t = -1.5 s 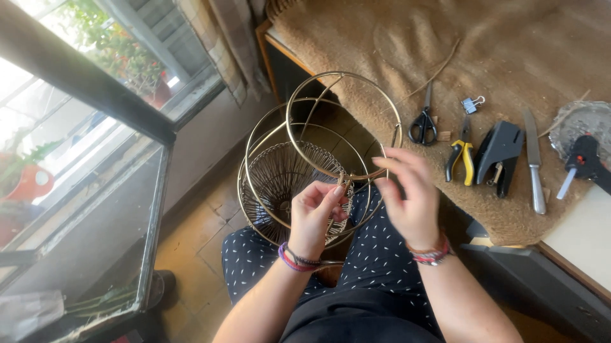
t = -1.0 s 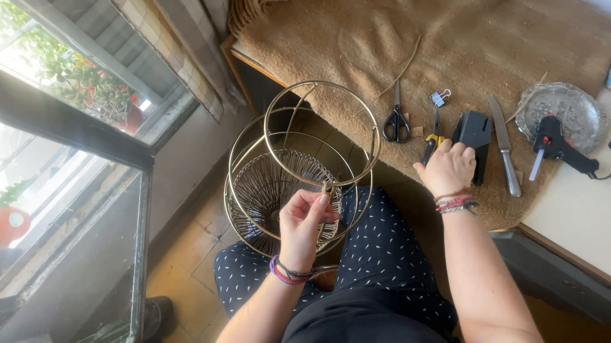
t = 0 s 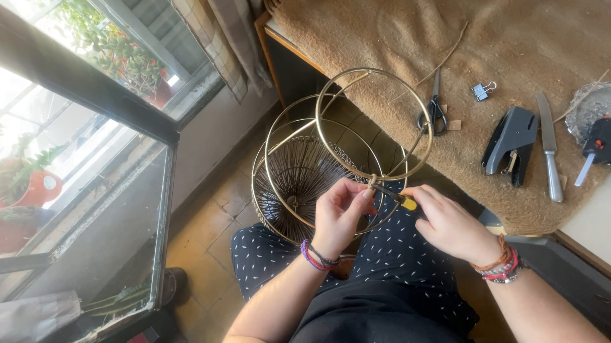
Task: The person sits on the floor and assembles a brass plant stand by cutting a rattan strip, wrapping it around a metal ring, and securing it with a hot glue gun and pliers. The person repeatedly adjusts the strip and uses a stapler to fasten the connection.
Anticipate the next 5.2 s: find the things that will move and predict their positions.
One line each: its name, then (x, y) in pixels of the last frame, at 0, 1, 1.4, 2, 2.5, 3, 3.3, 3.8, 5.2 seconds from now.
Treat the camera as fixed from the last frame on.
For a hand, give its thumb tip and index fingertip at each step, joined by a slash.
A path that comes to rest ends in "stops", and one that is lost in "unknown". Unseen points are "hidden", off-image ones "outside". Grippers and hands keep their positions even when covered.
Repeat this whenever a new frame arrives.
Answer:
yellow and black pliers: (405, 201) (408, 209) (406, 207) (405, 209) (403, 207) (435, 213) (477, 149) (475, 134) (475, 134)
hot glue gun: (600, 143) (600, 143) (600, 143) (600, 143) (600, 143) (600, 143) (600, 143) (600, 143) outside
silver plate: (592, 114) (592, 114) (592, 114) (592, 114) (592, 114) (592, 114) (592, 114) (592, 114) outside
rattan strip: (371, 184) (379, 198) (376, 197) (377, 198) (377, 194) (374, 200) (382, 197) (401, 201) (397, 198)
brass ring plant stand: (336, 160) (339, 171) (337, 170) (337, 172) (338, 170) (344, 163) (354, 160) (364, 160) (361, 159)
left hand: (374, 192)/(373, 192) (375, 206)/(379, 205) (376, 206)/(374, 207) (376, 209)/(373, 211) (376, 205)/(371, 205) (362, 204)/(378, 181) (375, 209)/(386, 182) (398, 211)/(402, 184) (388, 205)/(398, 178)
right hand: (418, 217)/(404, 192) (419, 219)/(409, 201) (423, 217)/(410, 197) (418, 215)/(405, 202) (418, 216)/(404, 201) (440, 230)/(425, 210) (465, 164)/(482, 141) (556, 162)/(570, 135) outside

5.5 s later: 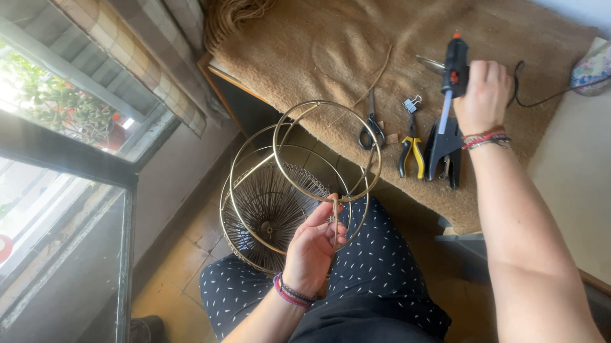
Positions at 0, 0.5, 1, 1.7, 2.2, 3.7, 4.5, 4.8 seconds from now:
hot glue gun: (456, 71) (420, 97) (432, 78) (434, 200) (384, 230) (379, 228) (373, 234) (373, 236)
silver plate: (434, 65) (417, 79) (411, 92) stops
rattan strip: (335, 219) (332, 216) (330, 220) (318, 229) stops
brass ring plant stand: (298, 186) (293, 184) (293, 186) (288, 192) stops
right hand: (467, 78)/(475, 74) (425, 109)/(426, 96) (423, 85)/(447, 92) (426, 216)/(436, 186) (381, 245)/(396, 225) (377, 242)/(395, 223) (373, 249)/(390, 229) (373, 251)/(391, 229)

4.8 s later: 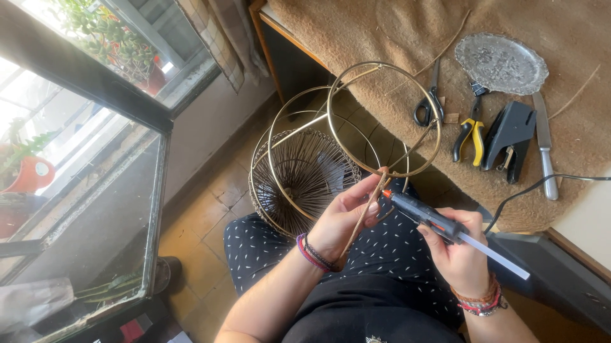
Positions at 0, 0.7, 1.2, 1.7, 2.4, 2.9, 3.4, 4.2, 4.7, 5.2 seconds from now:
hot glue gun: (428, 216) (423, 219) (468, 202) (517, 75) (514, 92) stops
rattan strip: (369, 203) (370, 203) (369, 200) (372, 197) (377, 200) (376, 203) (377, 200) (377, 192) stops
left hand: (379, 207)/(386, 174) (379, 207)/(386, 173) (378, 206)/(382, 172) (381, 210)/(381, 168) (388, 216)/(381, 170) (381, 214)/(375, 181) (381, 202)/(368, 181) (380, 196)/(376, 183) (373, 196)/(372, 183) (372, 195)/(370, 184)
right hand: (423, 232)/(446, 213) (419, 234)/(445, 218) (458, 218)/(491, 204) (520, 91)/(533, 69) (378, 166)/(378, 165) (373, 173)/(371, 172) (372, 175)/(369, 176) (373, 173)/(377, 177) (373, 179)/(376, 184) (374, 179)/(375, 179)

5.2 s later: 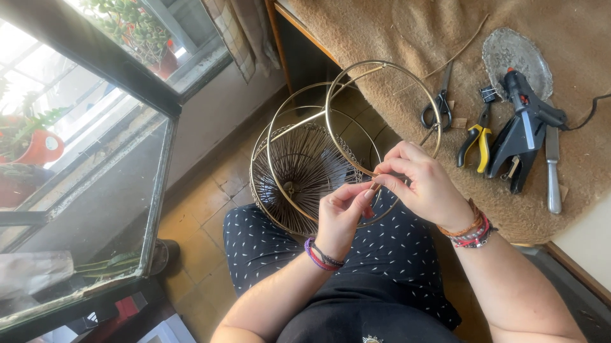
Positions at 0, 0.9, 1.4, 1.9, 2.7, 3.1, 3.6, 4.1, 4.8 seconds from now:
yellow and black pliers: (477, 137) (477, 137) (477, 137) (477, 137) (477, 137) (477, 137) (477, 137) (478, 133) (418, 222)
right hand: (375, 175)/(377, 176) (376, 174)/(379, 171) (375, 173)/(373, 181) (375, 172)/(373, 180) (375, 183)/(376, 183) (377, 171)/(379, 178) (463, 171)/(478, 161) (455, 155)/(490, 146) (417, 242)/(404, 222)

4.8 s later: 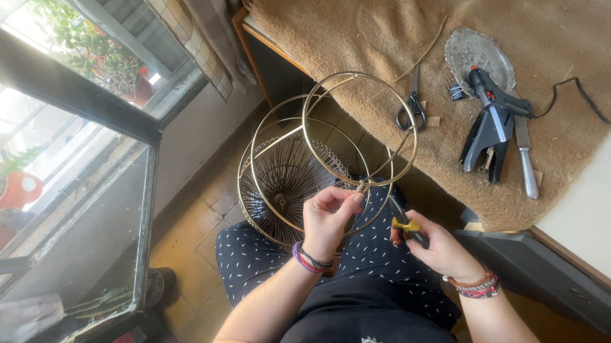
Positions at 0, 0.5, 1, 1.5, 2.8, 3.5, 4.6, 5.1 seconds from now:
yellow and black pliers: (405, 223) (386, 216) (387, 212) (387, 208) (386, 202) (390, 202) (391, 197) (388, 196)
left hand: (365, 195)/(360, 194) (364, 198)/(358, 195) (364, 198)/(358, 195) (360, 199)/(357, 195) (333, 194)/(332, 184) (358, 191)/(355, 196) stops
right hand: (407, 242)/(392, 224) (394, 231)/(381, 206) (394, 229)/(385, 203) (393, 218)/(386, 201) (388, 216)/(384, 197) (396, 215)/(387, 196) (397, 209)/(382, 190) (401, 206)/(387, 193)

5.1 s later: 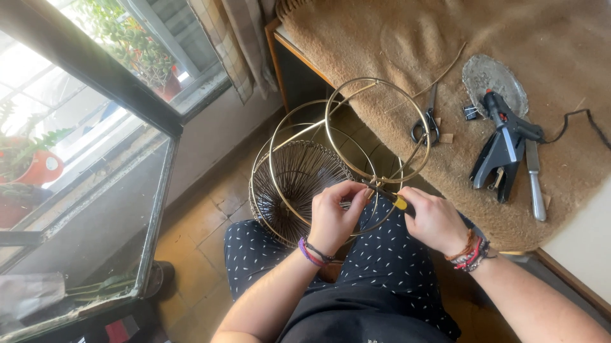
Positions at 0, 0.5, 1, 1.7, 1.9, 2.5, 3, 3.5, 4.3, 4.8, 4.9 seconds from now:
yellow and black pliers: (398, 201) (401, 201) (399, 204) (394, 206) (393, 208) (432, 207) (461, 143) (459, 150) stops
black stapler: (498, 160) (498, 160) (498, 160) (498, 160) (498, 160) (498, 160) (498, 160) (499, 161) (459, 226) (400, 213) (400, 211)
brass ring plant stand: (335, 166) (336, 167) (336, 166) (336, 168) (338, 167) (341, 161) (350, 158) (355, 156) (343, 161) (334, 155) (334, 153)
left hand: (370, 190)/(370, 191) (369, 195)/(368, 195) (368, 197)/(369, 198) (366, 198)/(362, 205) (369, 202)/(366, 206) (367, 196)/(368, 197) (371, 197)/(370, 200) (374, 197)/(374, 202) (370, 193)/(375, 195) (364, 194)/(365, 202) (364, 195)/(364, 202)
right hand: (410, 211)/(397, 198) (416, 212)/(404, 198) (416, 215)/(402, 202) (411, 217)/(396, 206) (407, 223)/(394, 207) (435, 222)/(432, 208) (448, 158)/(473, 145) (477, 178)/(516, 179) (438, 256)/(430, 223) (396, 227)/(393, 210) (395, 223)/(392, 209)

